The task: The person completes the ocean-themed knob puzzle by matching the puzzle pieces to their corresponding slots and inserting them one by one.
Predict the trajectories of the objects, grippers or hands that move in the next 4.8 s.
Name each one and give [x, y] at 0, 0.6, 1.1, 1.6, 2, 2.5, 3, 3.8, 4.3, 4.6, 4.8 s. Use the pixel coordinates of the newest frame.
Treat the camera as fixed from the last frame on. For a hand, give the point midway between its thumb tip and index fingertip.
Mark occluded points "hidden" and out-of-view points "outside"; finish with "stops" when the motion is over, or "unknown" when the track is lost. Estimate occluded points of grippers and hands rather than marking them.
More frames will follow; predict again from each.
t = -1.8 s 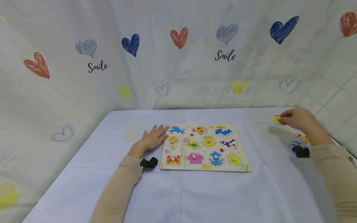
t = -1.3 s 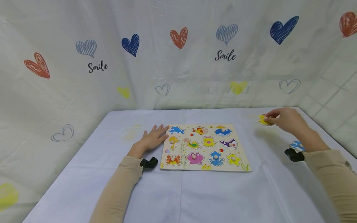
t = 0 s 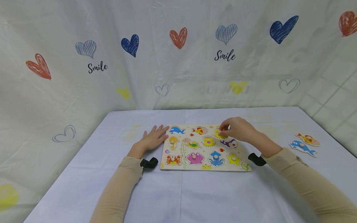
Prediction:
yellow octopus puzzle piece: [221, 133] [210, 139] [208, 141] stops
right hand: [224, 134] [215, 139] [213, 141] [212, 142] [213, 141] [222, 135] [248, 130] [297, 140] unknown

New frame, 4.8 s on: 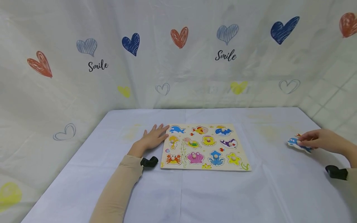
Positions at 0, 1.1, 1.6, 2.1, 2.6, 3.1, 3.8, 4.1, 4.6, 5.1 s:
blue dolphin puzzle piece: [299, 144] [244, 130] [222, 127] [201, 122] [184, 124] [178, 127] stops
right hand: [305, 143] [248, 130] [226, 127] [205, 122] [188, 123] [181, 126] [180, 127] [180, 128] [181, 125] [190, 119]

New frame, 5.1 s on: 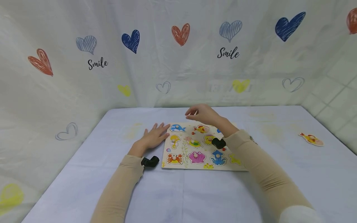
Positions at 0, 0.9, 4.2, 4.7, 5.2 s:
orange and yellow fish puzzle piece: [311, 139] [311, 139] [275, 120] [250, 117] [229, 116]
right hand: [191, 118] [242, 115] [280, 120] [254, 117] [233, 116]

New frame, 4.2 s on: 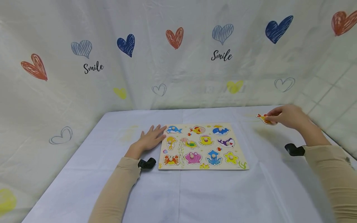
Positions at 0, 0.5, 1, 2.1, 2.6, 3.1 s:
orange and yellow fish puzzle piece: [267, 119] [243, 117] [223, 116] [198, 129] stops
right hand: [273, 120] [248, 117] [227, 116] [203, 128] stops

